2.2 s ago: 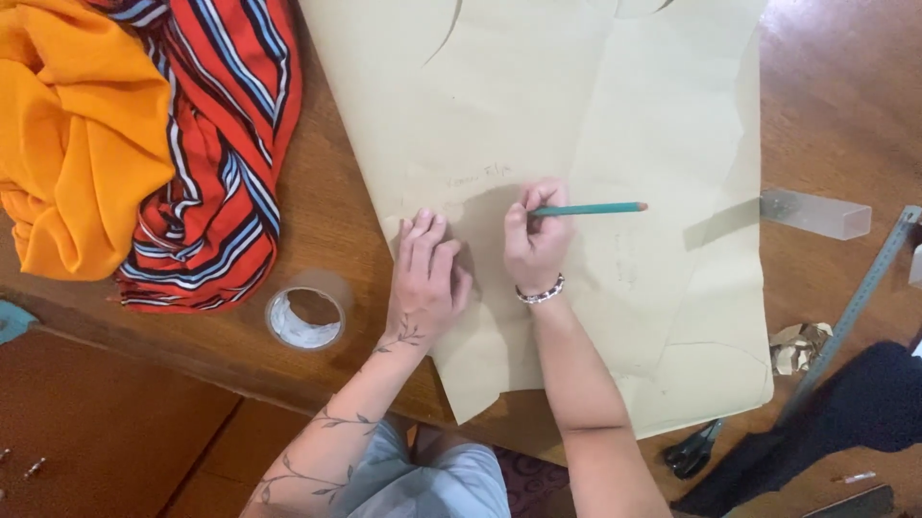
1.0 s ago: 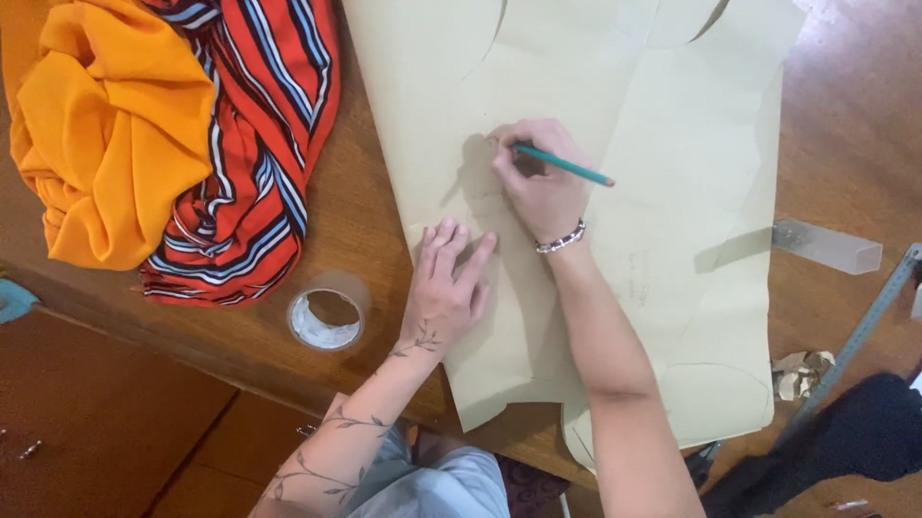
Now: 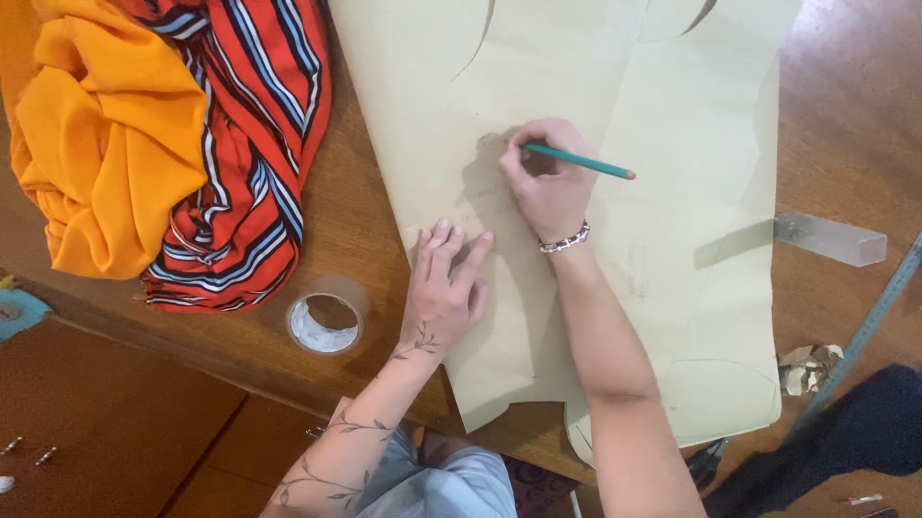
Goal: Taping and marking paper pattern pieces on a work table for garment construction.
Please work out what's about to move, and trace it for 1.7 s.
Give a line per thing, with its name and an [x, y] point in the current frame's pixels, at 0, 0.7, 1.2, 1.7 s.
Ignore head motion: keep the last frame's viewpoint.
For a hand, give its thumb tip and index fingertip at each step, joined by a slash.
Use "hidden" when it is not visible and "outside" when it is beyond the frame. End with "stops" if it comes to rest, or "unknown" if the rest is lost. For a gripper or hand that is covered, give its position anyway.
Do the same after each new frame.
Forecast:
teal pencil: [575, 160] [580, 166] [584, 165] [613, 159]
right hand: [509, 143]/[511, 147] [521, 147]/[523, 147] [526, 147]/[528, 148] [542, 144]/[548, 141]

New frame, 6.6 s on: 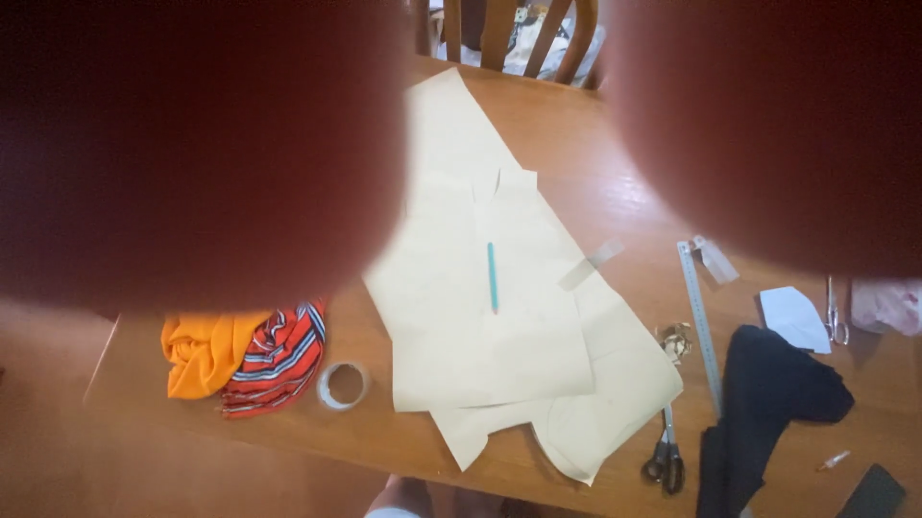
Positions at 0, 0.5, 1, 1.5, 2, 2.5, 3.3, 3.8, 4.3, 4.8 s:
teal pencil: [493, 276] [493, 276] [493, 276] [493, 276] [509, 285] [613, 356] [617, 380] [573, 337] [664, 429] [668, 440]

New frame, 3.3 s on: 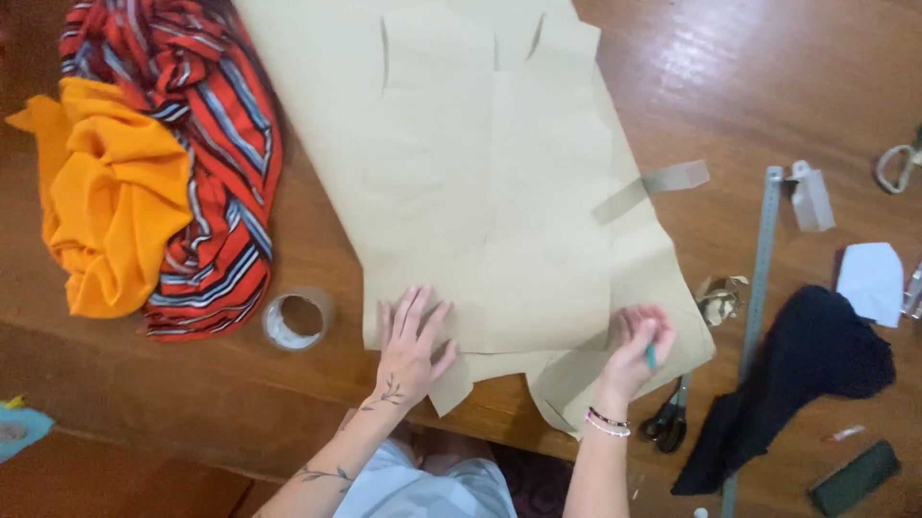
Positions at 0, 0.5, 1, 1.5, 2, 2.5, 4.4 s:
teal pencil: [650, 350] [604, 287] [704, 434] [693, 425] [727, 350] [741, 351] hidden
long metal ruler: [751, 338] [751, 338] [751, 338] [751, 338] [757, 327] [763, 322] [571, 129]
taped paper bodice pattern: [488, 194] [488, 194] [488, 194] [488, 194] [488, 194] [488, 194] [471, 129]
left hand: [451, 338]/[448, 303] [422, 312]/[405, 278] [349, 351]/[319, 326] [359, 347]/[362, 339] [432, 382]/[438, 367] [405, 371]/[405, 357] [513, 290]/[496, 226]
right hand: [648, 319]/[653, 311] [601, 263]/[622, 258] [731, 401]/[713, 375] [727, 394]/[718, 386] [753, 332]/[766, 321] [760, 340]/[762, 324] [681, 229]/[663, 174]

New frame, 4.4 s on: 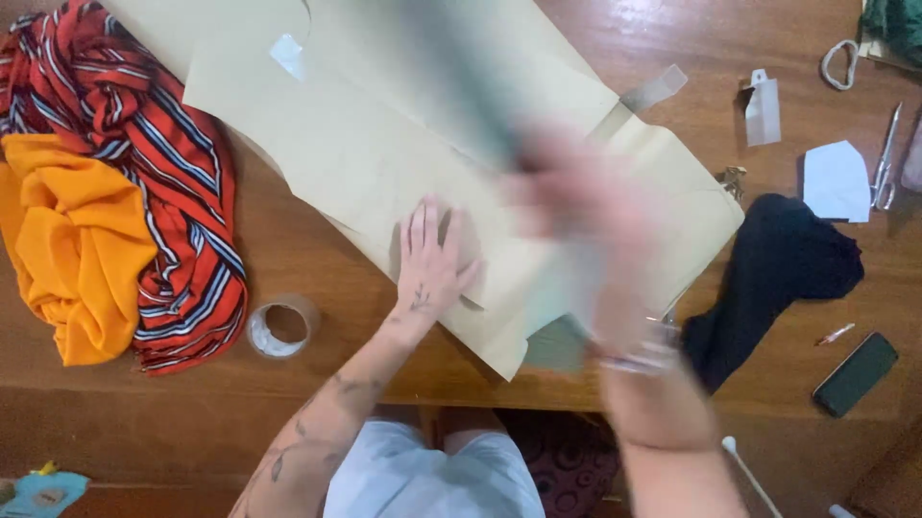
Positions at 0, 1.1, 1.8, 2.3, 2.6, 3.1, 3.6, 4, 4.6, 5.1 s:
teal pencil: hidden [508, 330] [512, 328] [510, 328] [515, 330] [515, 327] [513, 326] [514, 326] [540, 355] [505, 331]
long metal ruler: [483, 101] [294, 147] [336, 122] [358, 116] [364, 121] [363, 121] [361, 123] [359, 121] [362, 123] [353, 119]
taped paper bodice pattern: [411, 122] [443, 110] stops
left hand: [483, 269]/[454, 211] [457, 326]/[480, 277] [453, 261]/[485, 250] [461, 258]/[486, 243] [455, 252]/[480, 252] [454, 247]/[479, 252] [451, 258]/[482, 259] stops
right hand: [596, 174]/[569, 125] [497, 302]/[508, 287] [501, 301]/[502, 290] [501, 302]/[502, 291] [499, 302]/[510, 289] [501, 301]/[511, 284] [502, 301]/[510, 281] [501, 301]/[509, 282] [543, 324]/[543, 303] [487, 292]/[492, 294]

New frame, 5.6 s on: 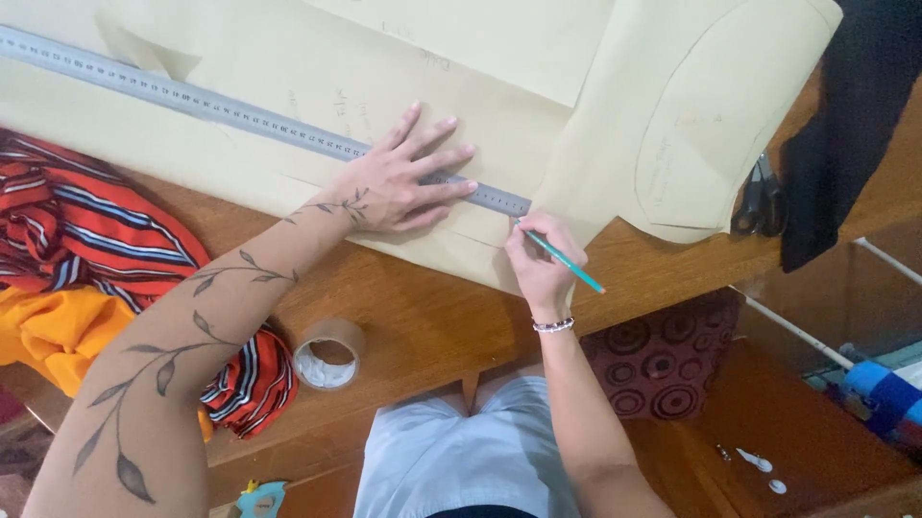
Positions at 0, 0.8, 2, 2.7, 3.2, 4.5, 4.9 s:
teal pencil: [560, 258] [588, 249] [744, 97] [586, 170] [591, 172] [577, 258] [572, 264]
long metal ruler: [228, 111] [221, 113] [520, 134] [552, 130] [574, 116] [555, 130] [558, 129]
left hand: [446, 215]/[479, 191] [450, 217]/[484, 190] [531, 141]/[523, 128] [558, 132]/[549, 96] [556, 178]/[615, 39] [531, 185]/[611, 36] [536, 183]/[613, 37]
right hand: [516, 228]/[520, 227] [531, 222]/[532, 219] [742, 30]/outside [577, 131]/[579, 103] [579, 141]/[591, 122] [531, 230]/[535, 227] [529, 231]/[532, 229]

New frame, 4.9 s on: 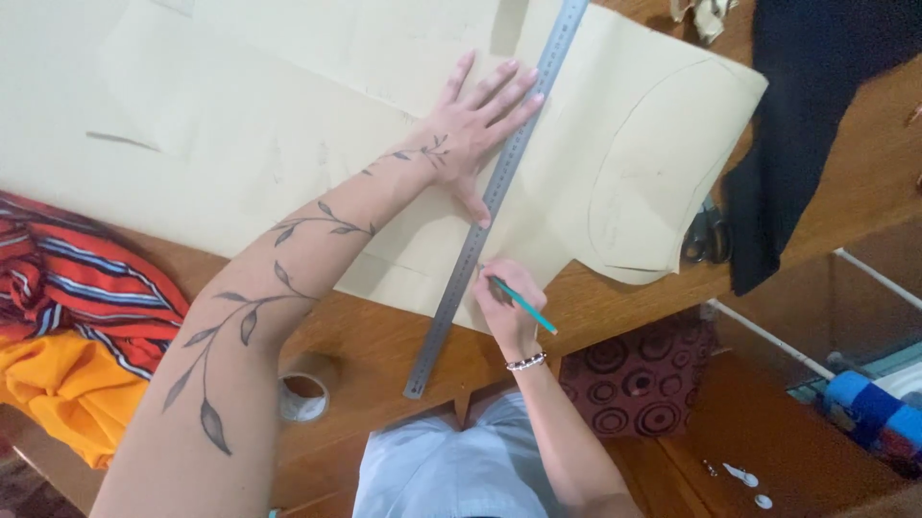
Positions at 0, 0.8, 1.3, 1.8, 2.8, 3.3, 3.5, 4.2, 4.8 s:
teal pencil: [520, 301] [518, 300] [531, 287] [515, 297] [610, 70] [600, 80] [546, 228] [601, 211] [510, 248]
long metal ruler: [501, 178] [501, 177] [499, 179] [499, 180] [501, 179] [502, 176] [501, 177] [461, 168] [445, 182]
left hand: [485, 227]/[544, 98] [485, 228]/[545, 101] [485, 230]/[544, 101] [482, 230]/[543, 101] [482, 231]/[543, 102] [483, 231]/[542, 100] [483, 229]/[543, 100] [476, 242]/[462, 190] [498, 303]/[456, 280]
right hand: [480, 270]/[481, 269] [480, 273]/[481, 271] [484, 272]/[488, 267] [475, 291]/[477, 289] [587, 34]/[591, 39] [582, 47]/[583, 61] [526, 182]/[525, 188] [533, 227]/[539, 224] [460, 268]/[463, 268]

